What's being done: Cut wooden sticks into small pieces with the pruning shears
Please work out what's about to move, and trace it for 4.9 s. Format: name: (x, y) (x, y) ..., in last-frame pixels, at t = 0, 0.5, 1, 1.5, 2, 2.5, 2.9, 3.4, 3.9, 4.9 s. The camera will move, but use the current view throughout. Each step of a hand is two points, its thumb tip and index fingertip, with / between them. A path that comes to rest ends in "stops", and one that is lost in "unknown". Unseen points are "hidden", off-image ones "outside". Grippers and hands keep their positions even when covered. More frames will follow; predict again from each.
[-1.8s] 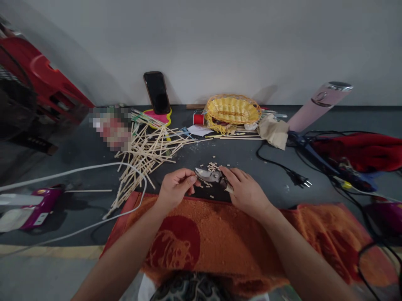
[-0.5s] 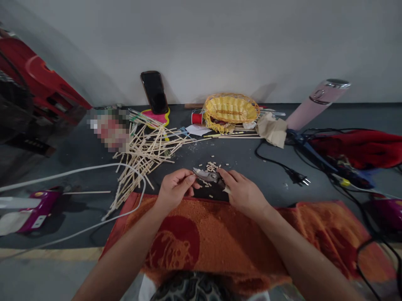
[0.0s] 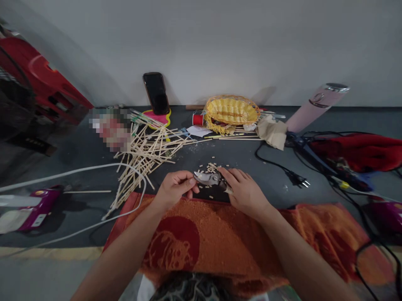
pruning shears with red and white handles: (220, 181) (220, 181) (220, 184) (219, 182) (220, 182) (220, 182) (220, 185) (220, 182) (221, 183) (246, 169)
short wooden stick: (196, 180) (196, 181) (196, 185) (195, 181) (197, 181) (195, 184) (194, 186) (196, 180) (195, 183) (212, 190)
left hand: (196, 179)/(195, 187) (198, 181)/(196, 189) (197, 184)/(198, 191) (197, 180)/(197, 186) (198, 182)/(196, 188) (197, 183)/(195, 190) (196, 185)/(195, 192) (198, 180)/(197, 186) (197, 182)/(197, 189) (207, 191)/(209, 193)
right hand: (230, 187)/(219, 169) (228, 186)/(218, 169) (228, 187)/(216, 171) (228, 187)/(217, 172) (228, 185)/(218, 171) (229, 186)/(217, 171) (230, 189)/(216, 174) (229, 186)/(218, 170) (228, 187)/(218, 172) (222, 184)/(220, 196)

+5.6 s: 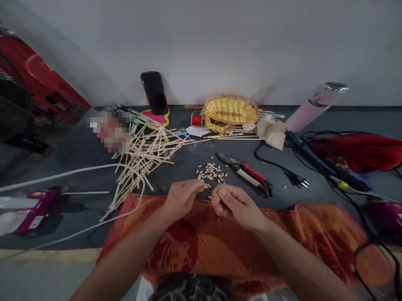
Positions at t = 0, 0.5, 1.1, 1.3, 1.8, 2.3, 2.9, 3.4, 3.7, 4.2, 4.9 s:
pruning shears with red and white handles: (243, 171) (243, 171) (243, 171) (243, 171) (242, 167) (253, 162) (219, 176) (219, 175) (218, 177) (221, 174) (218, 177)
short wooden stick: (205, 186) (209, 188) (209, 189) (205, 185) (199, 178) (201, 176) (191, 177) (191, 177) (190, 177) (195, 175) (190, 178)
left hand: (198, 188)/(203, 191) (202, 189)/(207, 188) (205, 189)/(207, 190) (203, 186)/(205, 187) (199, 181)/(198, 181) (199, 180)/(202, 175) (194, 177)/(196, 175) (195, 177)/(196, 177) (194, 177)/(196, 178) (193, 176)/(197, 177) (193, 177)/(196, 183)
right hand: (218, 190)/(216, 204) (217, 187)/(211, 193) (216, 190)/(209, 192) (222, 184)/(215, 182) (242, 171)/(244, 169) (245, 166)/(250, 167) (232, 187)/(222, 178) (230, 184)/(221, 176) stops

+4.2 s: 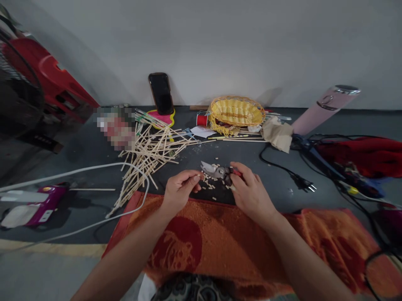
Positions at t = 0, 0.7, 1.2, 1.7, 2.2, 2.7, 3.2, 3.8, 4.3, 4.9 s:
pruning shears with red and white handles: (228, 175) (226, 178) (248, 166) (255, 167) (255, 167) (255, 167) (252, 169) (258, 159) (225, 175) (224, 176)
short wooden stick: (200, 176) (196, 178) (203, 176) (202, 176) (210, 183) (204, 190) (196, 181) (190, 176) stops
left hand: (199, 176)/(203, 178) (199, 177)/(202, 183) (201, 178)/(204, 173) (202, 179)/(205, 175) (210, 186)/(213, 184) (215, 194)/(216, 197) (207, 183)/(207, 183) (200, 177)/(201, 176) (197, 177)/(197, 177) (198, 177)/(198, 179)
right hand: (235, 185)/(228, 178) (235, 185)/(227, 180) (246, 175)/(246, 169) (238, 180)/(232, 177) (226, 189)/(221, 190) (229, 187)/(224, 182) (249, 178)/(256, 176) (246, 181)/(244, 177) (239, 192)/(226, 179) (239, 190)/(226, 178)

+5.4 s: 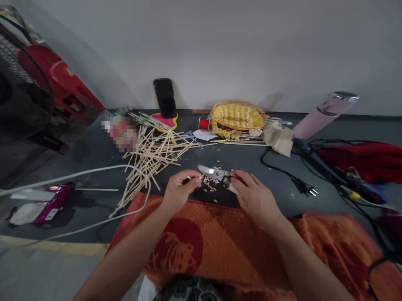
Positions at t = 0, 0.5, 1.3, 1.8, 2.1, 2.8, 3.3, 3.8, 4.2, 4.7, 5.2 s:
pruning shears with red and white handles: (227, 178) (252, 170) (255, 174) stops
short wooden stick: (189, 178) (199, 184) (211, 189) (217, 194) stops
left hand: (200, 179)/(200, 180) (210, 186)/(210, 190) (211, 193)/(217, 180) (217, 195)/(216, 196) (218, 195)/(216, 198) stops
right hand: (241, 188)/(230, 180) (250, 178)/(252, 170) (226, 191)/(221, 189) (222, 195)/(220, 194) (221, 196)/(219, 197) (221, 198)/(220, 197) (221, 197)/(217, 194) (221, 196)/(217, 194) (221, 196)/(218, 194) (221, 196)/(220, 197) (221, 197)/(219, 198)

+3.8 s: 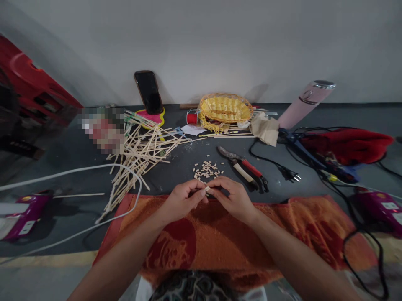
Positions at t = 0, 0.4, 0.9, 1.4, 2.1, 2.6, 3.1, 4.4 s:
pruning shears with red and white handles: (242, 166) (242, 166) (242, 166) (242, 166) (242, 166) (242, 166) (237, 161) (212, 173)
short wooden stick: (207, 190) (207, 190) (207, 189) (208, 190) (207, 189) (205, 186) (197, 175) (187, 174)
left hand: (207, 191)/(207, 193) (207, 191)/(207, 192) (207, 190)/(207, 192) (207, 191)/(207, 193) (205, 191)/(207, 194) (202, 188)/(205, 189) (196, 178)/(199, 178) (190, 172)/(192, 174)
right hand: (210, 190)/(207, 188) (211, 190)/(207, 188) (211, 190)/(209, 191) (211, 191)/(209, 192) (211, 190)/(209, 192) (213, 187)/(211, 187) (233, 171)/(233, 166) (226, 185)/(216, 176)

